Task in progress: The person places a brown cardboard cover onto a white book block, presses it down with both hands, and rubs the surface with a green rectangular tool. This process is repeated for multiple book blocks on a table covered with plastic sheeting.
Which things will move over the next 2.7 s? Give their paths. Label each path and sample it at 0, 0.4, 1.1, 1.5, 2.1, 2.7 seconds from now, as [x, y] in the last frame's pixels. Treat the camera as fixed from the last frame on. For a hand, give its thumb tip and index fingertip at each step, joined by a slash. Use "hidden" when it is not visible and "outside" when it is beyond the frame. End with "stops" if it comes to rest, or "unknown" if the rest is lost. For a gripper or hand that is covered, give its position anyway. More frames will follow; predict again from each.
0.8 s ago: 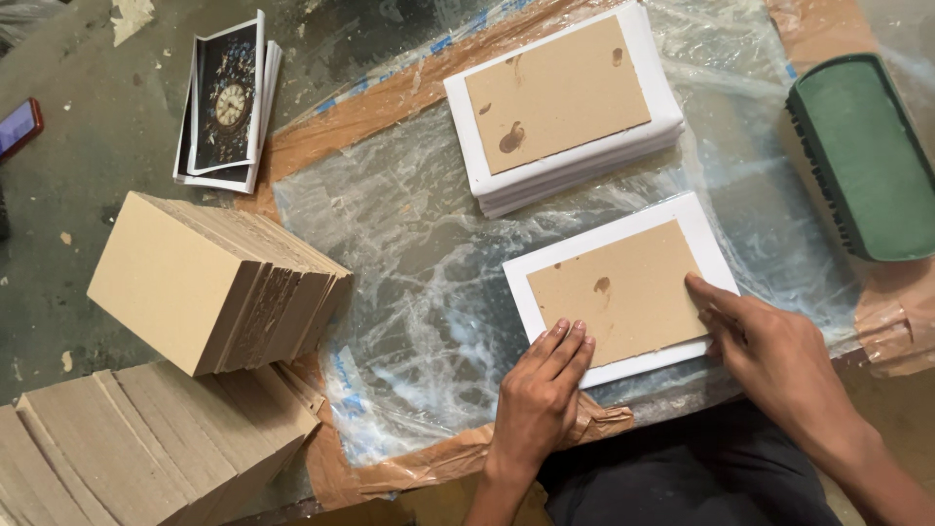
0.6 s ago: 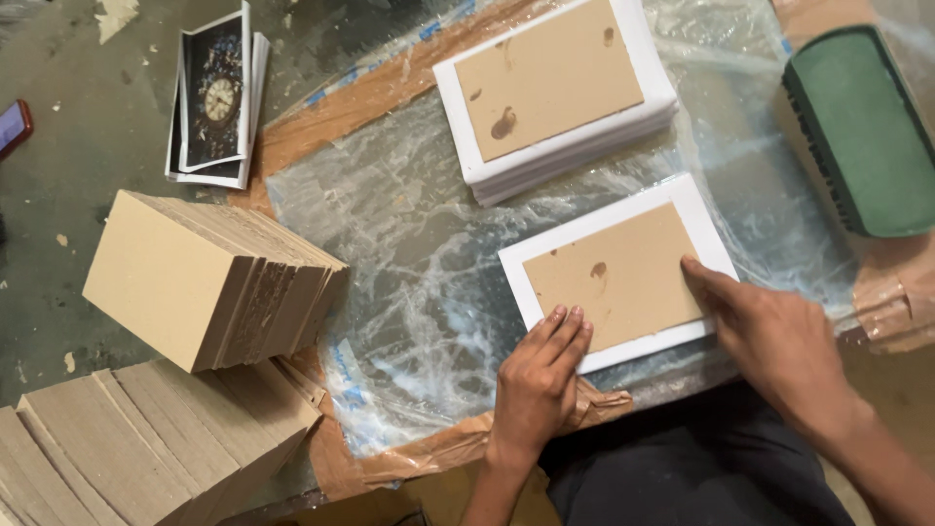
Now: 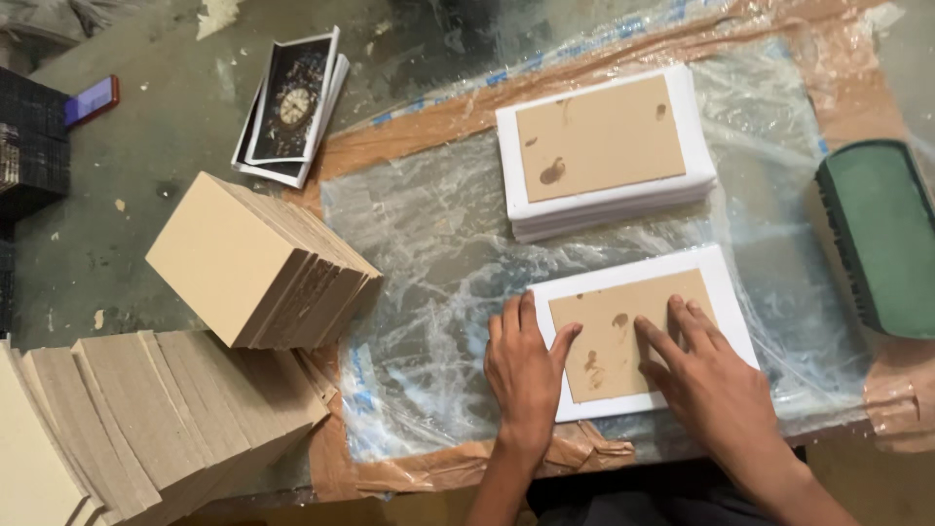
left hand: [578, 328]/[529, 292] [574, 328]/[532, 300] [573, 344]/[529, 328] [584, 381]/[537, 341] [544, 342]/[531, 339] [597, 361]/[546, 298]
right hand: [648, 369]/[640, 316] [643, 361]/[638, 315] [644, 364]/[639, 318] [642, 363]/[639, 320] [640, 367]/[641, 329] [635, 344]/[635, 307]

